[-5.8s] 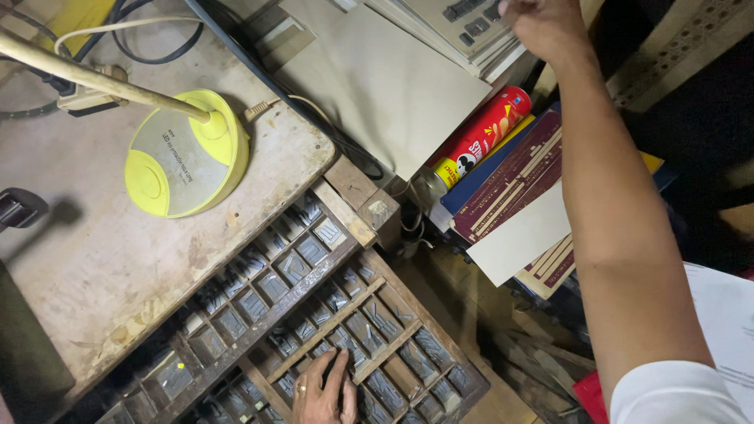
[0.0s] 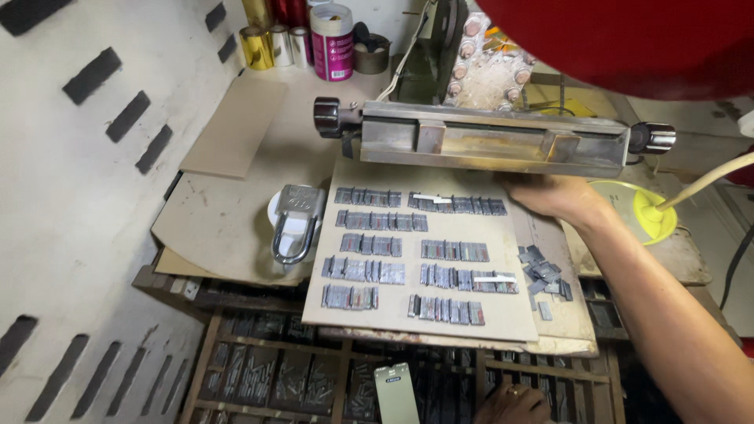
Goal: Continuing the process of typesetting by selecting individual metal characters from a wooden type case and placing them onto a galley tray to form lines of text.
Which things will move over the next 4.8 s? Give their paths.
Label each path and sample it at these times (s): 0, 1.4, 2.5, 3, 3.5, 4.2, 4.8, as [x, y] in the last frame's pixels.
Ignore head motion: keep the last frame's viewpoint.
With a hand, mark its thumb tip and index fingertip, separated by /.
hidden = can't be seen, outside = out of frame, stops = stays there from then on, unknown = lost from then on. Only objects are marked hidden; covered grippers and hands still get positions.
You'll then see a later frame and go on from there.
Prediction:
left hand: [546, 410]/[542, 413] [393, 367]/[381, 335] [323, 361]/[301, 303] [319, 351]/[299, 302] [311, 358]/[294, 308] [326, 417]/[317, 384] outside
right hand: [497, 173]/[496, 148] [480, 356]/[465, 341] [394, 309]/[367, 287] [387, 301]/[363, 286] [378, 308]/[354, 294] outside outside/[410, 419]

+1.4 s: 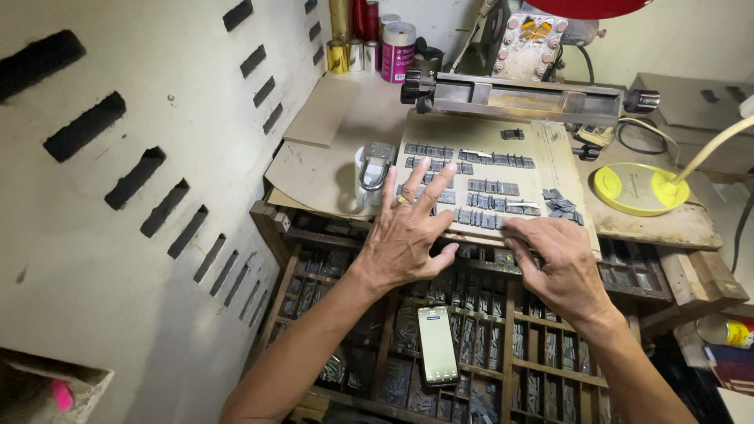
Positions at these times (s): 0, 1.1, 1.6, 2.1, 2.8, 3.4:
left hand: [451, 245]/[444, 223] [405, 237]/[393, 197] [401, 233]/[392, 197] [397, 235]/[388, 201] [388, 321]/[381, 297] [413, 390]/[409, 365]
right hand: [513, 239]/[503, 226] [453, 211]/[436, 192] [448, 208]/[431, 196] [442, 211]/[426, 198] [459, 357]/[456, 346] [449, 361]/[451, 342]

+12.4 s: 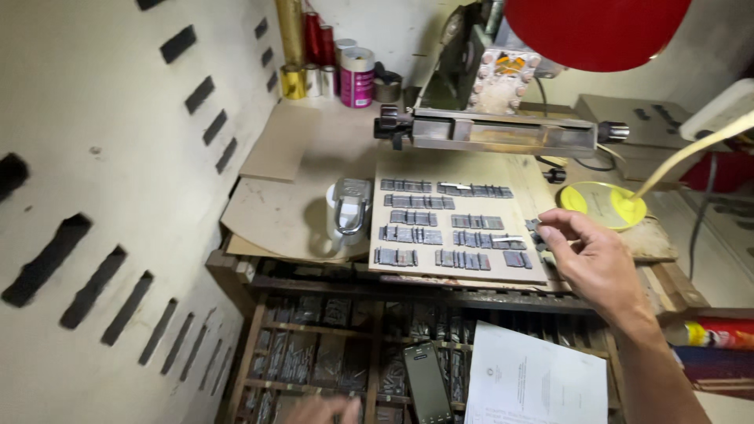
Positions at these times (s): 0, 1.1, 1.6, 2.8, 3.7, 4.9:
left hand: [360, 395]/[362, 413] [436, 181]/[446, 178] [445, 190]/[445, 189] [446, 192]/[447, 190] [444, 186]/[442, 183] [383, 189]/[394, 183]
right hand: [544, 232]/[537, 222] [521, 204]/[512, 176] [518, 202]/[507, 184] [509, 190]/[502, 176] [513, 190]/[507, 173] [443, 188]/[430, 182]

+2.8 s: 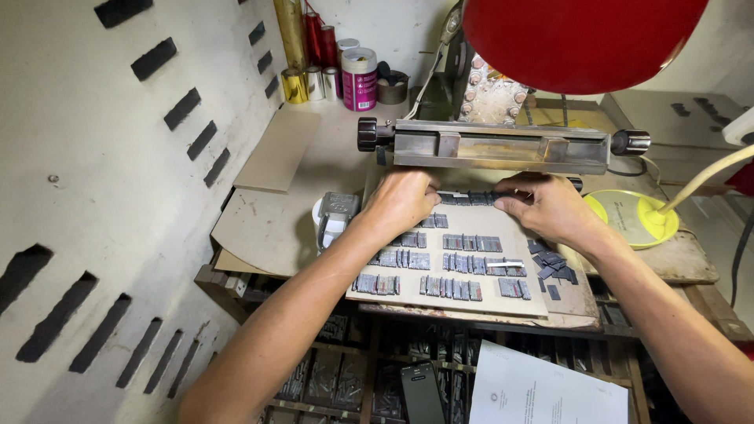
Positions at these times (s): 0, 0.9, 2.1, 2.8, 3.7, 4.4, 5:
short line of metal type: [432, 220] [432, 220] [432, 220] [432, 220] [432, 220] [432, 220] [404, 236]
left hand: [433, 206]/[436, 203] [429, 200]/[428, 196] [361, 205]/[374, 197] [357, 199]/[370, 192] [366, 219]/[372, 208] [351, 221]/[369, 214] [346, 237]/[370, 242]
right hand: [502, 203]/[495, 188] [506, 205]/[500, 185] [424, 204]/[411, 197] [428, 201]/[416, 190] [434, 230]/[434, 219] [433, 231]/[425, 226] [421, 244]/[416, 240]

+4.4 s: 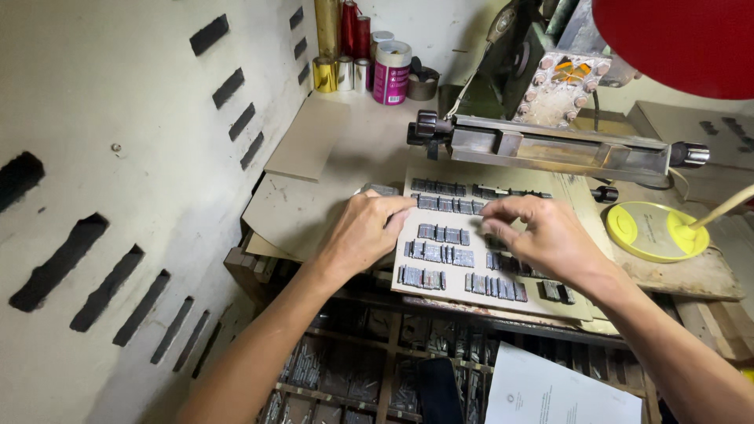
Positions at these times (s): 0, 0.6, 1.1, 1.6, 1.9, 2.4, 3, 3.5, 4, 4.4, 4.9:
short line of metal type: [443, 234] [441, 233] [440, 219] hidden hidden hidden [447, 220] stops
short line of metal type: [506, 244] [506, 244] [506, 244] [506, 244] [508, 244] [506, 226] stops
left hand: [401, 215]/[418, 209] [396, 230]/[417, 237] [400, 222]/[414, 220] [448, 239]/[457, 257] [473, 246]/[470, 259] [469, 243]/[466, 246] [466, 258]/[459, 273] [476, 272]/[466, 277] [487, 271]/[468, 274] [492, 261]/[473, 273] [497, 268]/[479, 273]
right hand: [488, 230]/[478, 225] [473, 243]/[468, 238] [470, 228]/[464, 223] [551, 252]/[546, 250] [555, 249]/[541, 243] [548, 234]/[538, 226] [585, 281]/[572, 267] [577, 284]/[570, 274] stops

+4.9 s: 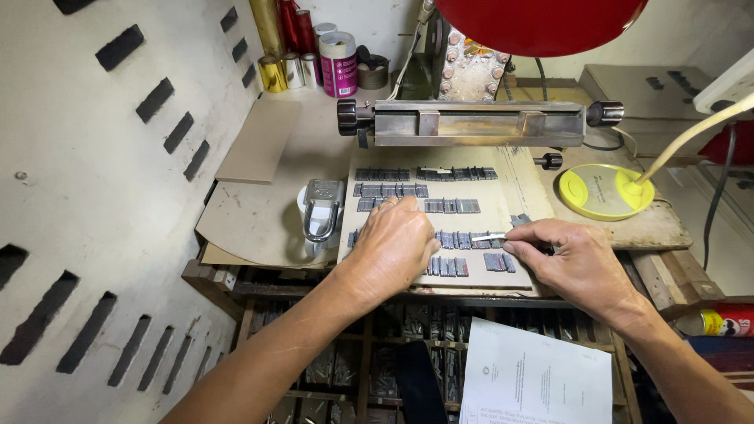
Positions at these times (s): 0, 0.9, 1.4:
type line with white strip: [469, 240] [467, 220] [445, 220]
left hand: [437, 245]/[422, 252] [432, 225]/[421, 234] [335, 233]/[341, 236]
right hand: [510, 246]/[506, 238] [508, 221]/[497, 211] [454, 246]/[438, 239]

